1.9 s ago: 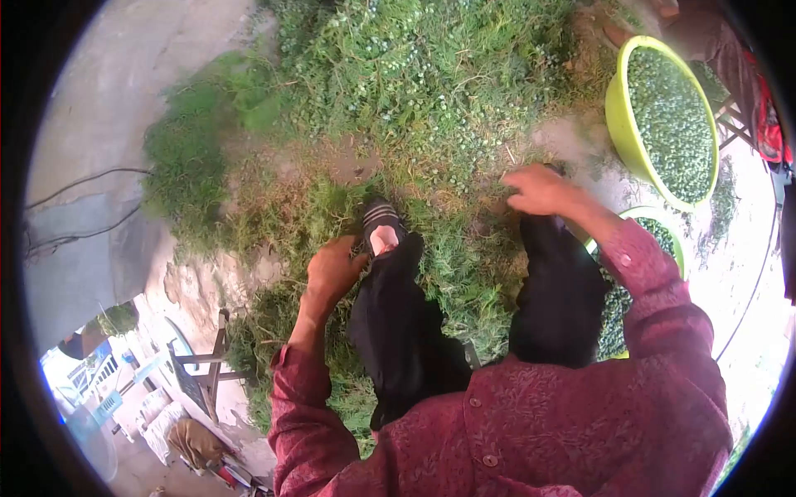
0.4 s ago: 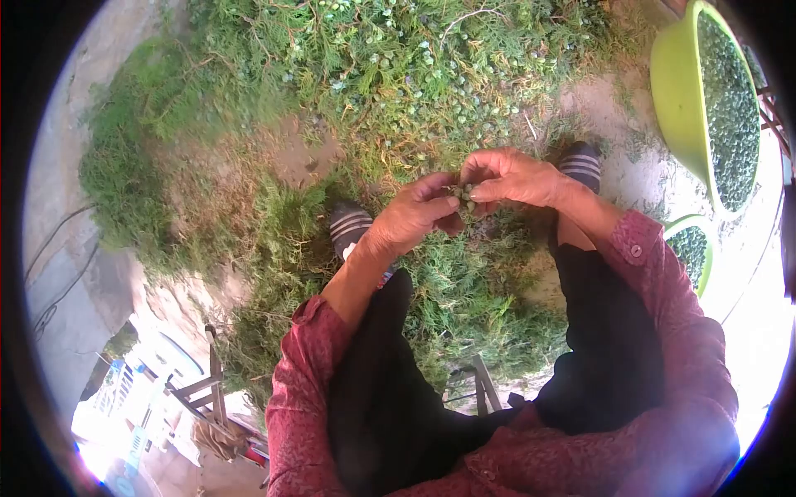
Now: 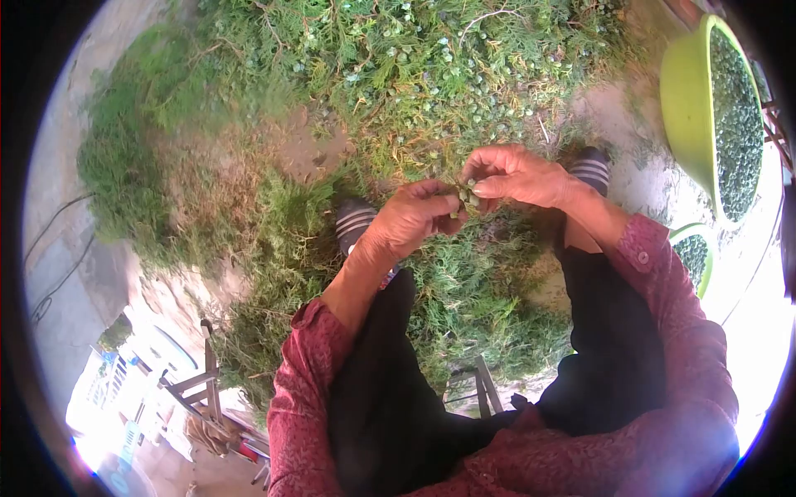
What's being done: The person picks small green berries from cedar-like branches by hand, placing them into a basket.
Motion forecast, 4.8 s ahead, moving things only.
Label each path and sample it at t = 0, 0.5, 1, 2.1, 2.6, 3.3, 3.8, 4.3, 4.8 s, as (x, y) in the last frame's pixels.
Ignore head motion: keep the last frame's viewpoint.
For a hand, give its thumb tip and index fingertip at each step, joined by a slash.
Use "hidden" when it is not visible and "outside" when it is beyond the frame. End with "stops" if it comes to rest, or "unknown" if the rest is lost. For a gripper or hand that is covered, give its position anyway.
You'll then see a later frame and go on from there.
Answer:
handful of green berries: hidden hidden hidden hidden hidden hidden (545, 214) (519, 201) (489, 188)
left hand: (453, 195)/(459, 199) (445, 193)/(459, 193) (459, 197)/(472, 203) (436, 255)/(438, 237) (439, 219)/(428, 210) (432, 207)/(416, 197) (432, 205)/(417, 204) (432, 201)/(419, 195) (473, 205)/(468, 192)
right hand: (476, 189)/(470, 183) (457, 205)/(452, 186) (468, 207)/(461, 193) (517, 179)/(512, 183) (522, 137)/(532, 131) (556, 231)/(554, 229) (544, 230)/(542, 230) (486, 184)/(498, 183) (480, 170)/(470, 179)

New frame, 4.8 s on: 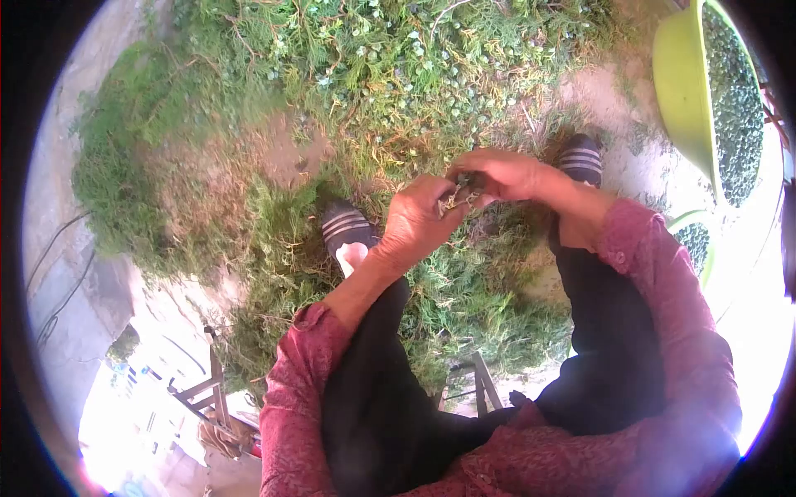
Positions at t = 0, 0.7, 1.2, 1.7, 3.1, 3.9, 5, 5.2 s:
handful of green berries: (470, 184) (503, 171) (496, 176) (490, 180) hidden (479, 187) (458, 189) (463, 190)
left hand: (452, 204)/(447, 190) (433, 240)/(432, 224) (428, 213)/(420, 195) (423, 213)/(418, 207) (488, 173)/(474, 169) (420, 152)/(410, 151) (445, 197)/(428, 178) (444, 214)/(430, 183)
right hand: (459, 166)/(450, 176) (483, 157)/(478, 160) (449, 169)/(459, 158) (455, 169)/(458, 174) (487, 120)/(442, 171) (459, 175)/(465, 194) (443, 168)/(441, 182) (446, 177)/(444, 182)

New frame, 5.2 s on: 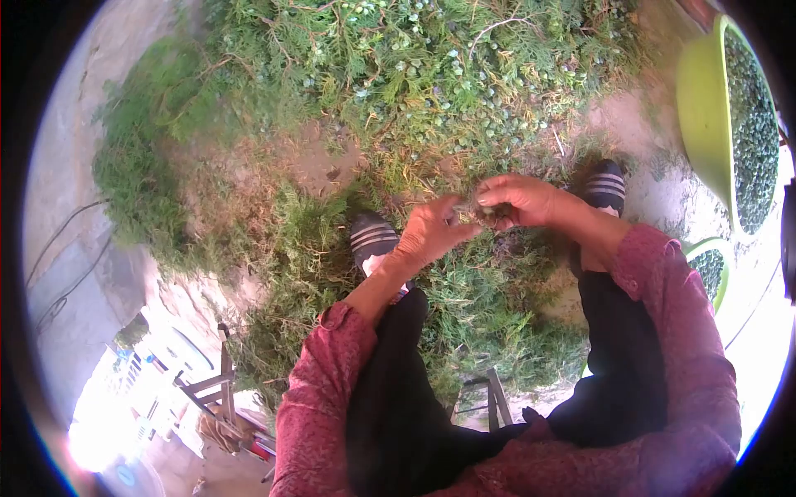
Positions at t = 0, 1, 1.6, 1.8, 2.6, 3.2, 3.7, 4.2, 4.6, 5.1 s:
handful of green berries: (495, 211) (504, 217) (491, 207) (491, 190) (495, 199) (491, 204) (492, 204) (482, 189) (489, 197) (491, 197)
left hand: (474, 233)/(462, 202) (431, 168)/(424, 163) (431, 183)/(426, 176) (430, 186)/(423, 179) (416, 160)/(407, 152) (424, 197)/(414, 154) (411, 164)/(399, 145) (446, 182)/(437, 169) (428, 151)/(417, 138) (436, 155)/(421, 147)
right hand: (480, 198)/(476, 202) (480, 206)/(482, 212) (471, 187)/(473, 201) (478, 164)/(472, 185) (480, 178)/(478, 197) (476, 186)/(475, 196) (474, 187)/(475, 198) (472, 168)/(466, 182) (475, 178)/(474, 189) (477, 177)/(477, 190)

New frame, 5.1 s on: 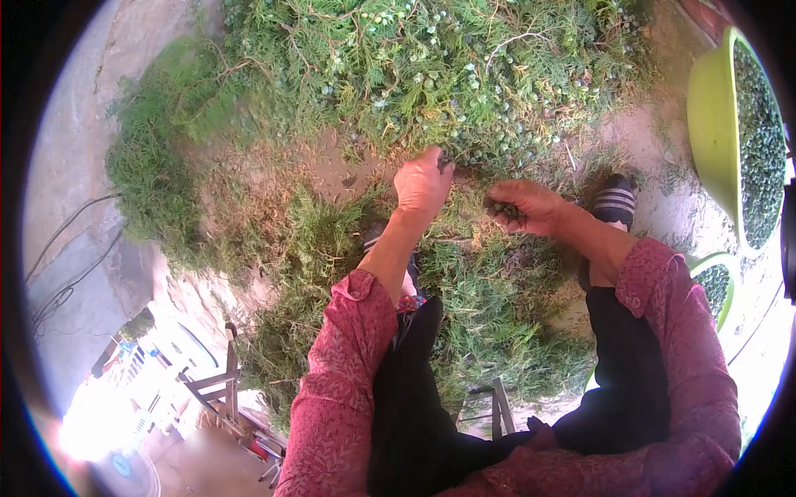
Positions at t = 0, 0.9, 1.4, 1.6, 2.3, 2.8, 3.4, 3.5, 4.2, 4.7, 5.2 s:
handful of green berries: (504, 210) (497, 217) (500, 210) (522, 217) (524, 216) (514, 201) (517, 222) (518, 226) (522, 257) (488, 256) (536, 227)
small cedar sprig with berries: hidden hidden hidden hidden hidden (447, 214) (452, 232) (455, 237) (458, 311) (459, 290) (442, 312)
left hand: (451, 167)/(437, 158) (402, 150)/(400, 143) (465, 197)/(459, 182) (455, 193)/(449, 179) (411, 174)/(405, 161) (442, 222)/(438, 222) (461, 243)/(450, 249) (463, 248)/(451, 253) (455, 308)/(441, 310) (469, 299)/(463, 300) (447, 294)/(446, 297)
right hand: (491, 190)/(490, 202) (480, 204)/(481, 210) (489, 187)/(484, 201) (505, 199)/(504, 209) (509, 200)/(510, 214) (497, 189)/(492, 195) (459, 241)/(459, 237) (461, 248)/(461, 245) (516, 253)/(503, 264) (470, 295)/(477, 281) (530, 255)/(517, 252)

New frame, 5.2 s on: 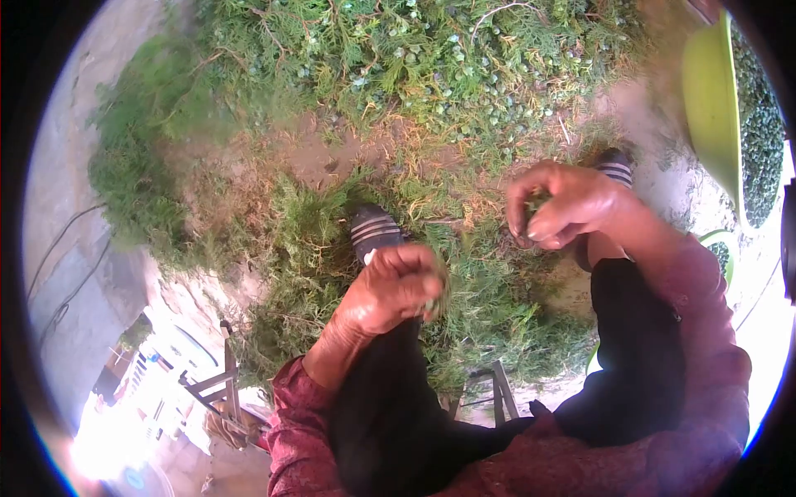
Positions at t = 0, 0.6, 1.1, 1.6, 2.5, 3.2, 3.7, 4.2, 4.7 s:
handful of green berries: (535, 205) (507, 214) (488, 219) (508, 189) hidden hidden hidden hidden hidden
small cedar sprig with berries: (435, 302) (455, 223) (472, 224) (477, 223) hidden hidden hidden hidden hidden
left hand: (440, 283)/(439, 285) (447, 208)/(444, 207) (467, 228)/(464, 234) (481, 237)/(477, 239) (437, 236)/(437, 232) (450, 272)/(442, 270) (457, 272)/(456, 256) (510, 217)/(497, 172) (494, 174)/(500, 156)
right hand: (529, 236)/(514, 233) (466, 227)/(473, 230) (484, 231)/(489, 216) (488, 208)/(482, 211) (706, 238)/(701, 234) (623, 198)/(628, 192) (511, 166)/(511, 152) (526, 196)/(522, 194) (527, 184)/(524, 174)

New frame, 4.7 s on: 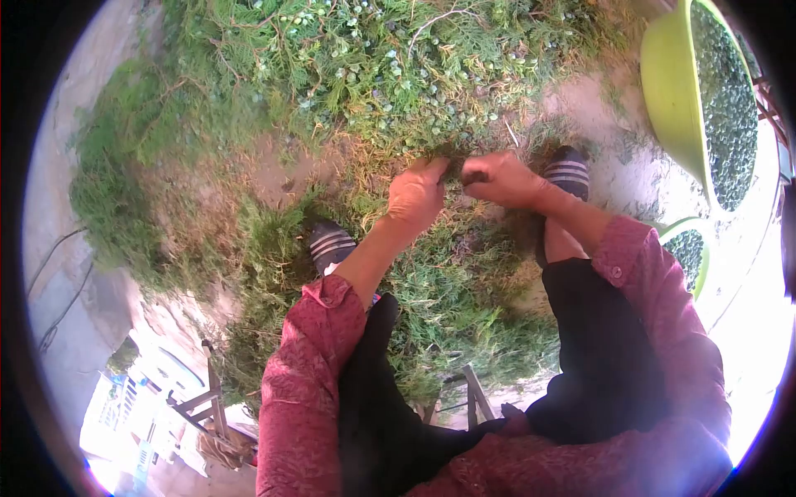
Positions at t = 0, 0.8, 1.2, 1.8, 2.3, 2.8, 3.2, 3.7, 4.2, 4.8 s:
handful of green berries: (474, 178) (449, 202) hidden hidden hidden (472, 200) (486, 203) (480, 196) (475, 189) (456, 198)
left hand: (439, 183)/(444, 165) (434, 205)/(435, 219) (440, 220)/(436, 232) (445, 245)/(440, 244) (416, 189)/(409, 182) (445, 193)/(429, 165) (417, 218)/(418, 187) (431, 164)/(418, 157) (438, 181)/(431, 167) (452, 211)/(442, 177)
right hand: (471, 190)/(468, 180) (444, 219)/(445, 205) (455, 208)/(450, 202) (485, 187)/(479, 183) (471, 199)/(470, 200) (461, 176)/(460, 197) (470, 185)/(473, 201) (468, 200)/(462, 202) (468, 172)/(460, 182) (453, 157)/(432, 195)

